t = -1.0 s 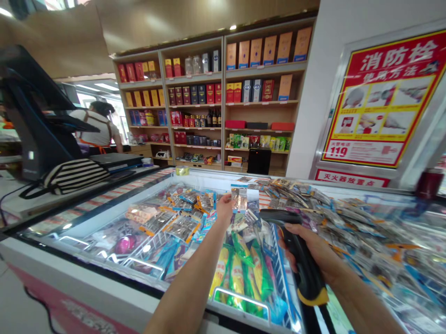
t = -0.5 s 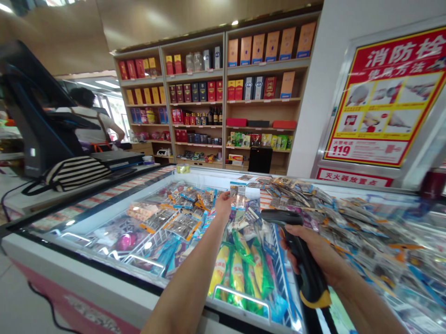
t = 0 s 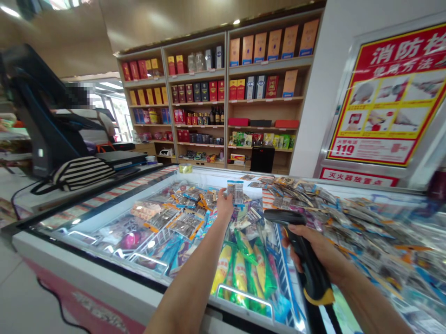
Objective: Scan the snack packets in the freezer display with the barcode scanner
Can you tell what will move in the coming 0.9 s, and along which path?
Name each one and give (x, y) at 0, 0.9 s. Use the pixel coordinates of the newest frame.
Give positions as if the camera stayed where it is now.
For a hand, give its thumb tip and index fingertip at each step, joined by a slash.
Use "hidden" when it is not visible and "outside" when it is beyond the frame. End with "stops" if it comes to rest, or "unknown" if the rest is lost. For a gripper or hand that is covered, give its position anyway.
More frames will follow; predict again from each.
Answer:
black and yellow barcode scanner: (307, 258) (308, 249)
left hand: (231, 196)/(228, 189) (240, 207)/(239, 189)

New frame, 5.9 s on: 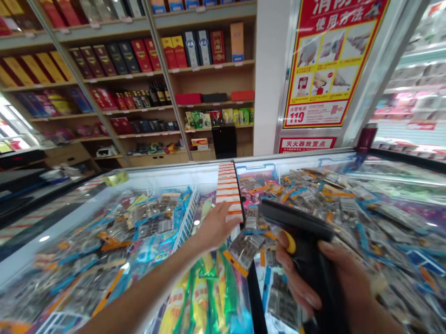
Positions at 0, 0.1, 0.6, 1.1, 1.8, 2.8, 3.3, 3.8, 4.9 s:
black and yellow barcode scanner: (310, 260) (292, 291) (308, 249) (223, 313) (269, 270) (265, 265) (224, 255) (226, 254) (233, 281)
clear snack packet with orange edges: (245, 250) (247, 258) (192, 264) (137, 245) (116, 244) hidden hidden hidden hidden
clear snack packet with blue edges: hidden hidden hidden hidden hidden (203, 222) (198, 244) (198, 237) (180, 221)
left hand: (238, 218)/(234, 204) (244, 246)/(241, 228) (211, 238)/(211, 228) (164, 224)/(168, 216) (138, 230)/(134, 215) (199, 235)/(200, 222) (195, 258)/(194, 236) (186, 228)/(191, 240) (179, 225)/(182, 225)
right hand: (308, 247)/(279, 254) (284, 253)/(262, 263) (300, 220)/(286, 227) (202, 275)/(201, 289) (252, 239)/(249, 251) (251, 233)/(247, 243) (215, 232)/(216, 236) (224, 237)/(222, 233) (217, 259)/(219, 266)

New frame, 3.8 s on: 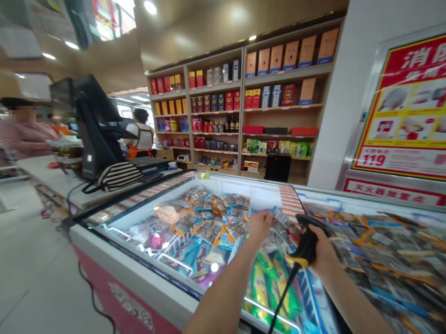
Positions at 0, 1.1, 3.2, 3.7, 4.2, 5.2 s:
black and yellow barcode scanner: (307, 241) (325, 250) (316, 280) (317, 272) (320, 273) (347, 252)
clear snack packet with blue edges: (280, 223) (260, 210) (253, 209) (250, 205) (253, 206) (249, 207)
left hand: (272, 213)/(273, 224) (260, 213)/(261, 214) (252, 207)/(247, 200) (254, 219)/(252, 200) (254, 219)/(253, 201) (251, 218)/(253, 205)
right hand: (305, 228)/(304, 225) (310, 232)/(311, 239) (295, 247)/(296, 261) (300, 241)/(298, 251) (303, 239)/(300, 250) (331, 226)/(329, 236)

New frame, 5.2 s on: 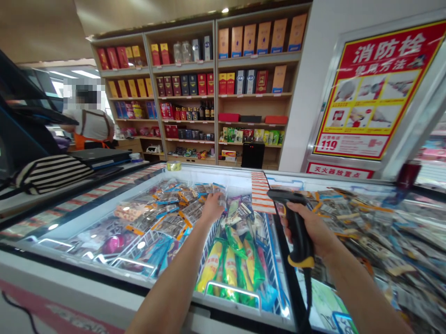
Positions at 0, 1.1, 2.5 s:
black and yellow barcode scanner: (298, 227) (334, 222) (300, 245)
left hand: (221, 207)/(223, 194) (307, 232)/(295, 212) unknown
right hand: (287, 206)/(285, 215) (325, 202)/(324, 211) (285, 220)/(284, 231)

